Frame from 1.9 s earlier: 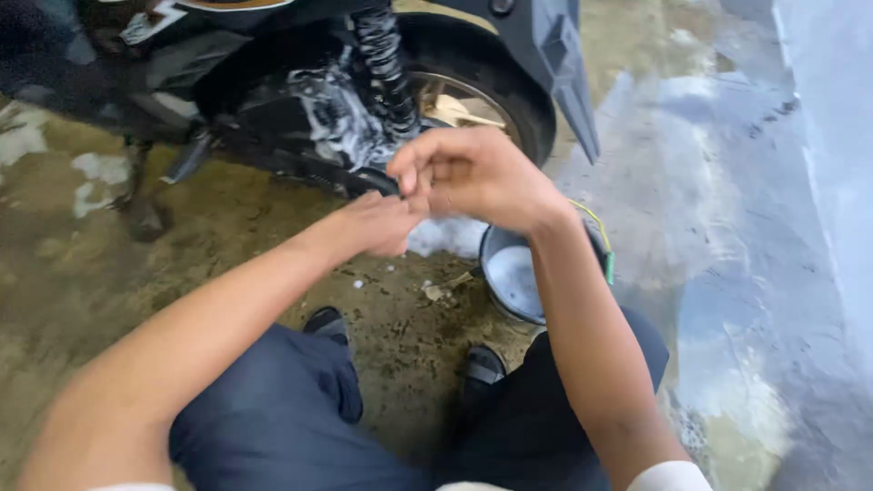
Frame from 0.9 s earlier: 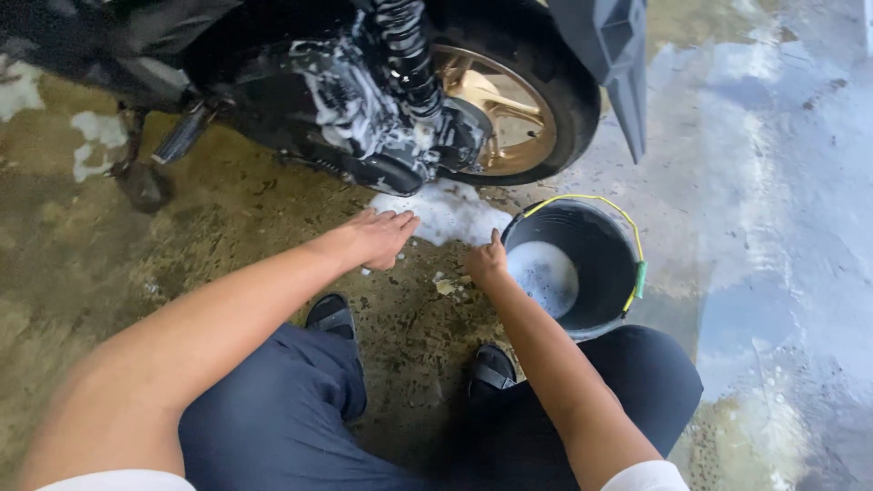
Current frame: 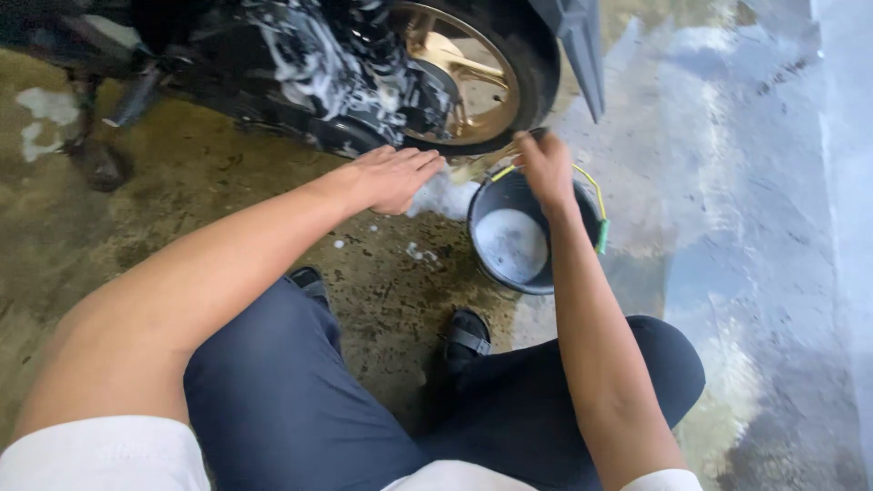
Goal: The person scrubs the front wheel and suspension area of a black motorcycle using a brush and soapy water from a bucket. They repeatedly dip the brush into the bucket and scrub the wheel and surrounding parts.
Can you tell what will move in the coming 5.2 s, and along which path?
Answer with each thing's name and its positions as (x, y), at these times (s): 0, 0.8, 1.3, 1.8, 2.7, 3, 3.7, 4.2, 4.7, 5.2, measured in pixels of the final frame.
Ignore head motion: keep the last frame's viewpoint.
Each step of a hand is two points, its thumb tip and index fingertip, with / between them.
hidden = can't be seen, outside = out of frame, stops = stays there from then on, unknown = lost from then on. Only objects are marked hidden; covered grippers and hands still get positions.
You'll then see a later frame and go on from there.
wooden paintbrush with black handle tip: (514, 150) (502, 247) (521, 197) (519, 189) (482, 98) (417, 10) outside outside outside (320, 11)
left hand: (404, 197)/(436, 159) (412, 208)/(446, 175) (411, 198)/(445, 167) (412, 200)/(446, 167) (388, 174)/(422, 126) (348, 130)/(374, 74) (284, 92)/(277, 9) (303, 54)/outside (297, 97)/(269, 11) (299, 106)/(270, 18)
right hand: (519, 139)/(519, 149) (491, 250)/(495, 245) (529, 183)/(529, 190) (528, 179)/(527, 184) (486, 102)/(488, 99) (446, 8)/(452, 6) (412, 20)/outside (388, 19)/outside (337, 32)/(319, 11) (372, 49)/(344, 33)

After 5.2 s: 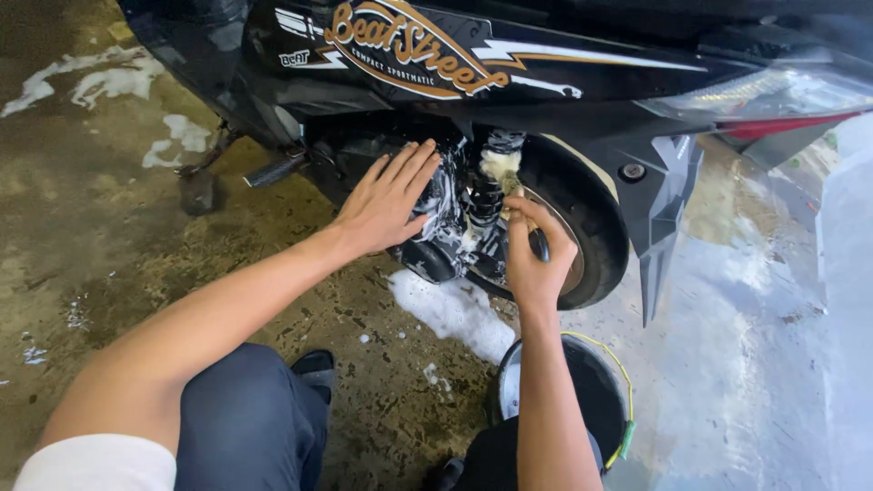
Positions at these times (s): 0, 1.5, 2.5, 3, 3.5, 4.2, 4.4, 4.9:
right hand: (522, 217)/(509, 203) (522, 219)/(511, 207) (519, 218)/(507, 204) (515, 218)/(503, 204) (521, 216)/(509, 201) (507, 215)/(494, 203) (503, 216)/(489, 204) (520, 215)/(510, 203)

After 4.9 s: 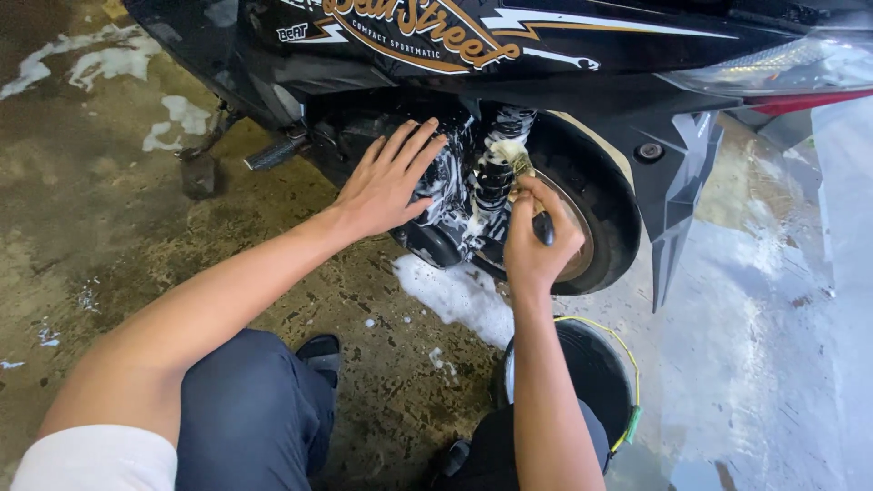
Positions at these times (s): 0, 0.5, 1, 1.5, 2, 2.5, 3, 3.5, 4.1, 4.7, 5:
right hand: (525, 196)/(514, 183) (535, 198)/(524, 183) (540, 197)/(531, 183) (542, 199)/(532, 182) (530, 195)/(518, 181) (536, 199)/(526, 184) (540, 197)/(528, 185) (534, 198)/(523, 183) stops

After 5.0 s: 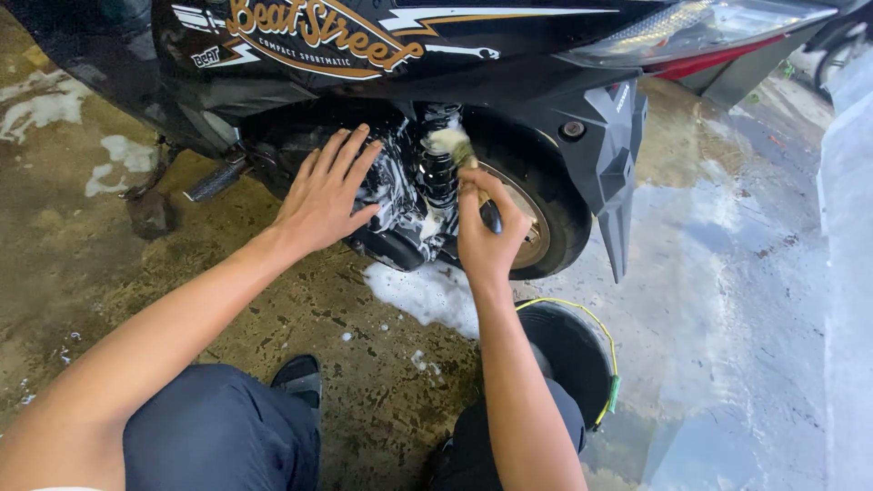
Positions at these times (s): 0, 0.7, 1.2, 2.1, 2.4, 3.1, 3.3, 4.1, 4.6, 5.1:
wooden paintbrush with black handle tip: (471, 175) (466, 175) (465, 175) (461, 172) (463, 176) (461, 179) (469, 179) (469, 189) (462, 192) (445, 212)
right hand: (469, 191)/(456, 177) (469, 189)/(456, 178) (467, 191)/(452, 179) (465, 191)/(449, 180) (468, 193)/(453, 184) (464, 194)/(451, 182) (467, 197)/(453, 185) (476, 206)/(459, 193) (465, 206)/(451, 195) (452, 223)/(441, 210)

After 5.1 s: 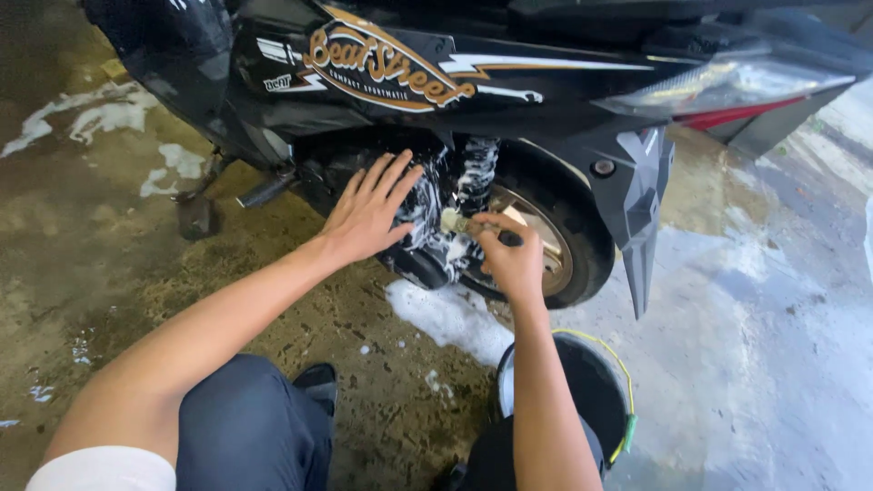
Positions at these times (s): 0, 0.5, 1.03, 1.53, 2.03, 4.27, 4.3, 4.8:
wooden paintbrush with black handle tip: (480, 228) (477, 289) (484, 326) (487, 352) (478, 365) stops
left hand: (408, 224)/(420, 166) (427, 272)/(449, 244) (409, 318)/(431, 285) (405, 317)/(426, 282) (404, 314)/(423, 277) (405, 246)/(422, 208) (403, 244)/(421, 207) (412, 355)/(424, 330)
right hand: (486, 238)/(476, 226) (476, 280)/(483, 273) (471, 329)/(475, 329) (489, 342)/(488, 341) (484, 349)/(485, 347) unknown

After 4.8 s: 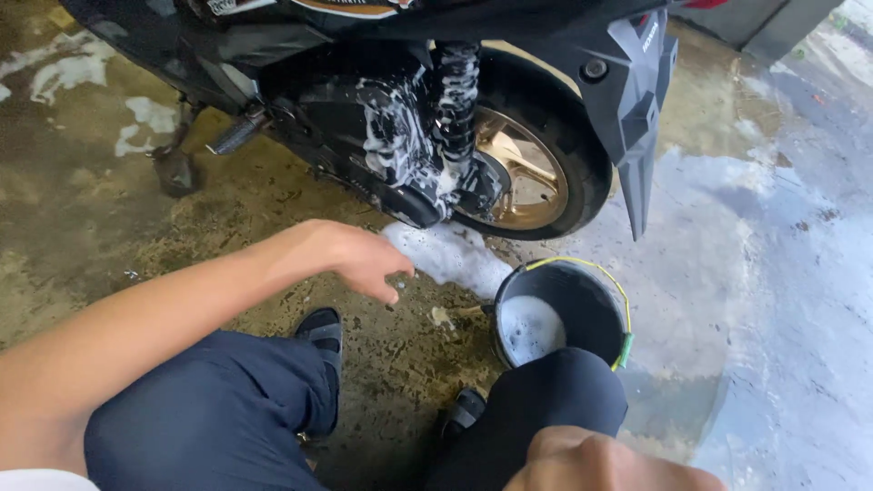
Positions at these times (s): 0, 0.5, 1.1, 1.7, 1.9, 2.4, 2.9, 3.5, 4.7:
wooden paintbrush with black handle tip: (464, 312) (464, 312) (464, 312) (464, 312) (449, 299) (414, 213) (492, 115) (460, 95) (444, 94)
left hand: (389, 303)/(403, 279) (387, 259)/(395, 253) (379, 263)/(412, 237) (383, 258)/(417, 230) (380, 255)/(417, 226) (402, 190)/(422, 152) (386, 160)/(405, 109) (393, 161)/(400, 94) (397, 162)/(404, 97)

